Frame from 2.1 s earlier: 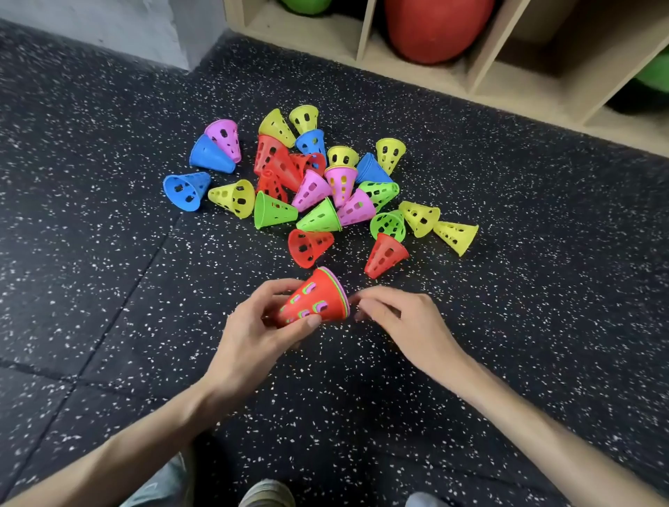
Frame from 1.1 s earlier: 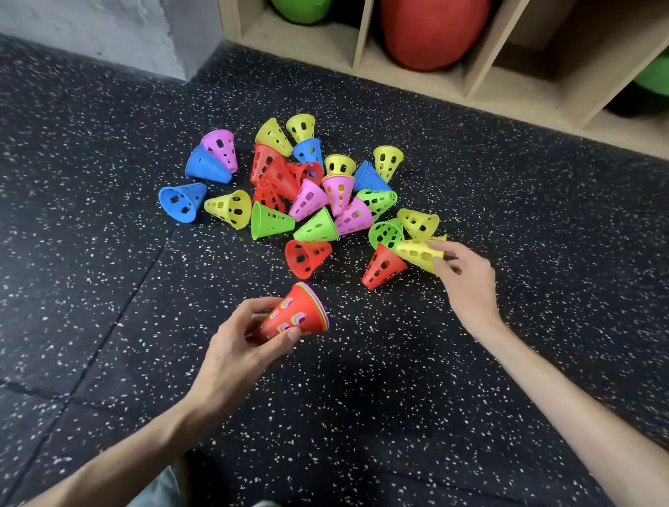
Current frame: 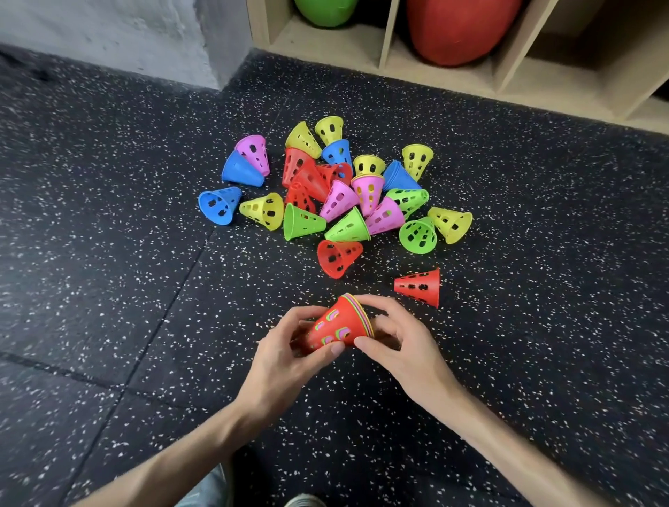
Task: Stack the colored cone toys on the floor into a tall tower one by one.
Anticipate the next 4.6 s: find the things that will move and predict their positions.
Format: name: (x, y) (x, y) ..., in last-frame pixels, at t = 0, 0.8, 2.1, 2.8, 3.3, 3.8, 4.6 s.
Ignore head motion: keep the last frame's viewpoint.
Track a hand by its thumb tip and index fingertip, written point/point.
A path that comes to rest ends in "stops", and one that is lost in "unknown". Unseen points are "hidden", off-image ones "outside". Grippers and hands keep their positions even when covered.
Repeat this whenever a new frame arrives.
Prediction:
short stack of nested cones with red outside: (340, 324) (353, 314) (369, 297) (320, 338) (335, 325) (332, 294) (332, 285)
blue plastic cone: (219, 204) (223, 198) (304, 348) (304, 354) (319, 334) (325, 303) (326, 293)
left hand: (341, 347)/(330, 314) (252, 221)/(242, 200) (303, 341)/(313, 336) (315, 379)/(305, 320) (324, 353)/(332, 299) (331, 322)/(322, 271) (332, 310)/(323, 265)
right hand: (357, 339)/(352, 297) (368, 321)/(369, 289) (384, 308)/(387, 277) (330, 354)/(319, 325) (347, 321)/(329, 307) (420, 219)/(403, 205) (436, 229)/(428, 220)

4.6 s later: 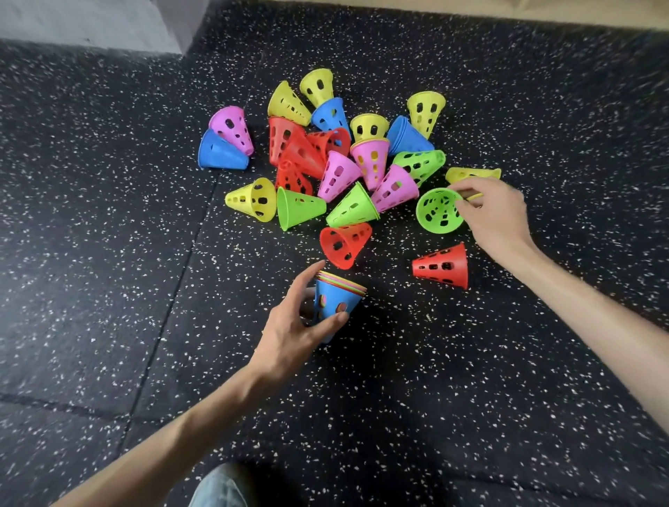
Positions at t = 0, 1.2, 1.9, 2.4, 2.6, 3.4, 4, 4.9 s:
short stack of nested cones with red outside: (341, 283) (355, 292) (357, 298) (374, 411) hidden hidden hidden hidden
blue plastic cone: (334, 303) (347, 306) (349, 310) (315, 310) (289, 346) hidden outside outside
green plastic cone: (439, 210) (370, 269) (362, 292) (406, 482) hidden hidden hidden hidden
left hand: (344, 313)/(327, 261) (359, 323)/(341, 263) (357, 331)/(337, 267) (317, 497)/(294, 341) unknown
right hand: (458, 199)/(448, 188) (390, 263)/(376, 256) (376, 288)/(364, 303) (423, 399)/(376, 320) unknown

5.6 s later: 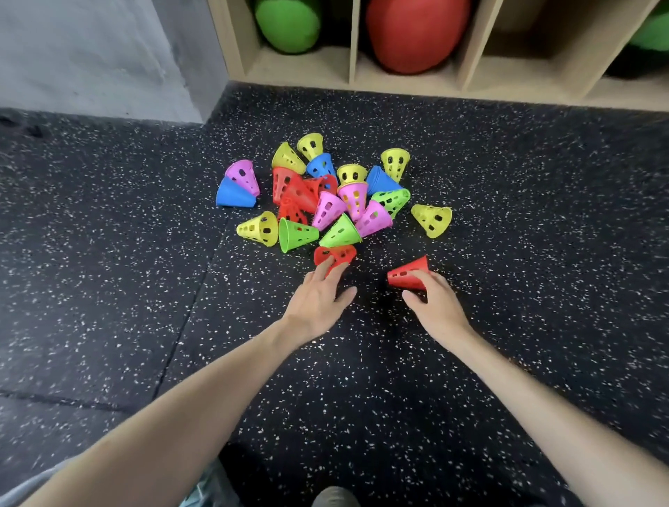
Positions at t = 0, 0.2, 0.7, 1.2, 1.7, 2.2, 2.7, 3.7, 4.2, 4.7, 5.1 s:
red plastic cone: (409, 274) (413, 283) (394, 285) (375, 236) (356, 251) (370, 244) (365, 255) hidden hidden hidden hidden
red plastic cone: (334, 256) (337, 267) (328, 289) (328, 293) (325, 302) (298, 287) (332, 280) (327, 290) (326, 287) stops
green plastic cone: (341, 233) (341, 233) (341, 233) (341, 233) (331, 254) (342, 251) (347, 264) (332, 282) (330, 280) stops
yellow plastic cone: (432, 220) (432, 220) (432, 220) (432, 220) (432, 220) (432, 220) (432, 220) (432, 220) (430, 215) (394, 212) (339, 264)
left hand: (353, 287)/(344, 260) (344, 286)/(340, 267) (308, 276)/(306, 260) (301, 290)/(294, 273) (324, 311)/(305, 274) (313, 292)/(287, 266) (349, 290)/(316, 255) (332, 294)/(315, 278) (329, 292)/(313, 279) (329, 291)/(313, 275) (326, 291)/(306, 272)
right hand: (407, 292)/(405, 272) (420, 297)/(411, 281) (410, 283)/(402, 267) (381, 231)/(381, 218) (340, 251)/(345, 236) (358, 252)/(361, 230) (361, 269)/(352, 250) (374, 245)/(362, 242) (409, 235)/(418, 213) (403, 216)/(393, 206) (347, 264)/(331, 253)

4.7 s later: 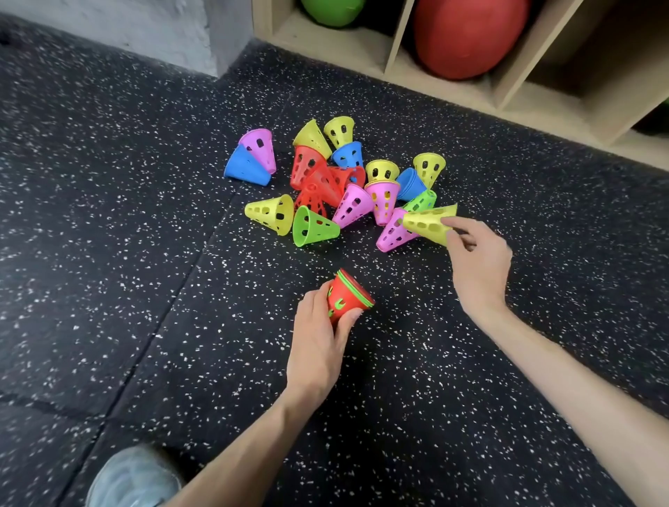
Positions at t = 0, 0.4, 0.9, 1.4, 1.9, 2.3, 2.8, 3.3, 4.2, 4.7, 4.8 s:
red plastic cone: (347, 296) (343, 294) (341, 295) (345, 294) (340, 291) (344, 294) (405, 256) (568, 391) outside outside outside
green plastic cone: (354, 289) (349, 287) (345, 285) (349, 284) (341, 281) (347, 286) hidden hidden hidden hidden hidden
yellow plastic cone: (431, 224) (361, 272) (350, 280) hidden hidden hidden hidden hidden hidden hidden hidden
pink plastic cone: (395, 231) (395, 231) (395, 231) (395, 231) (392, 237) (356, 274) hidden hidden hidden hidden hidden
left hand: (356, 304)/(333, 279) (350, 303)/(325, 275) (353, 303)/(323, 271) (351, 304)/(334, 267) (346, 300)/(319, 266) (351, 307)/(327, 272) (425, 293)/(420, 213) unknown
right hand: (453, 233)/(443, 219) (380, 276)/(365, 259) (364, 285)/(349, 282) (377, 250)/(365, 244) (410, 236)/(395, 229) (367, 281)/(351, 267) (453, 244)/(456, 210) unknown

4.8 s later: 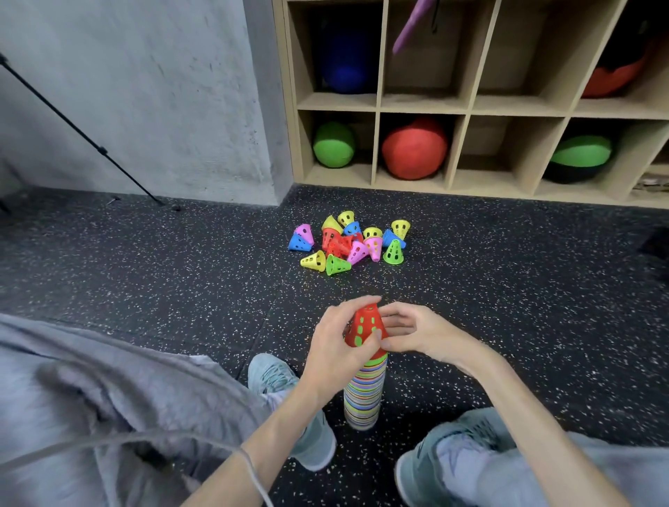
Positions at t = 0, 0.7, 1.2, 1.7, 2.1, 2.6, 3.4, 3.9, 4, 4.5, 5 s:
yellow plastic cone: (315, 261) (315, 261) (315, 261) (315, 261) (315, 261) (313, 257) (332, 273) (344, 278) stops
green plastic cone: (337, 264) (337, 264) (337, 264) (337, 264) (338, 265) (339, 289) (347, 267) stops
left hand: (379, 333)/(379, 298) (357, 234)/(349, 226) (340, 265)/(330, 255) (329, 266)/(321, 262) (331, 267)/(332, 267) (334, 268)/(333, 266) (340, 278)/(326, 264) (349, 277)/(336, 261) (350, 273)/(338, 257) (347, 268)/(332, 259) (348, 268)/(332, 259)
right hand: (379, 349)/(373, 321) (377, 230)/(367, 228) (369, 257)/(367, 263) (361, 269)/(356, 270) (352, 264)/(345, 259) (344, 274)/(343, 274) (354, 260)/(354, 260) (353, 266)/(347, 267) (355, 263)/(349, 262) (357, 257)/(358, 241) (362, 248)/(357, 246)

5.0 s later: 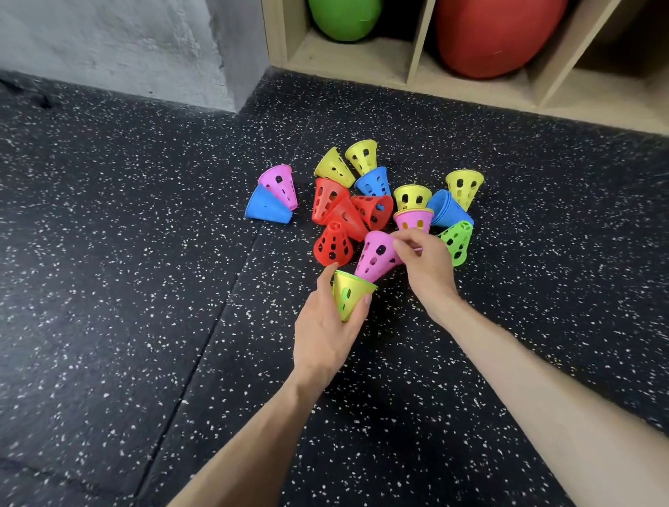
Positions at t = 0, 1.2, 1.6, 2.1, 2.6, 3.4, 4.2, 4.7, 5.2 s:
yellow plastic cone: (350, 294) (350, 297) (351, 296) (352, 292) (349, 286) (385, 271) hidden hidden hidden
pink plastic cone: (377, 255) (356, 279) (356, 278) hidden hidden hidden hidden hidden hidden
pink plastic cone: (414, 220) (410, 230) (417, 248) (363, 266) (366, 271) (410, 264) hidden hidden hidden
red plastic cone: (333, 245) (333, 245) (333, 245) (333, 245) (333, 245) (339, 245) (345, 300) hidden hidden
left hand: (366, 292)/(332, 263) (362, 294)/(328, 263) (363, 294)/(327, 263) (367, 290)/(331, 261) (363, 295)/(325, 259) (332, 246)/(332, 220) (325, 285)/(317, 260) unknown
right hand: (399, 242)/(387, 238) (412, 240)/(412, 200) (432, 229)/(427, 230) (370, 262)/(366, 261) (360, 295)/(355, 282) (398, 269)/(397, 268) (398, 289)/(384, 271) unknown

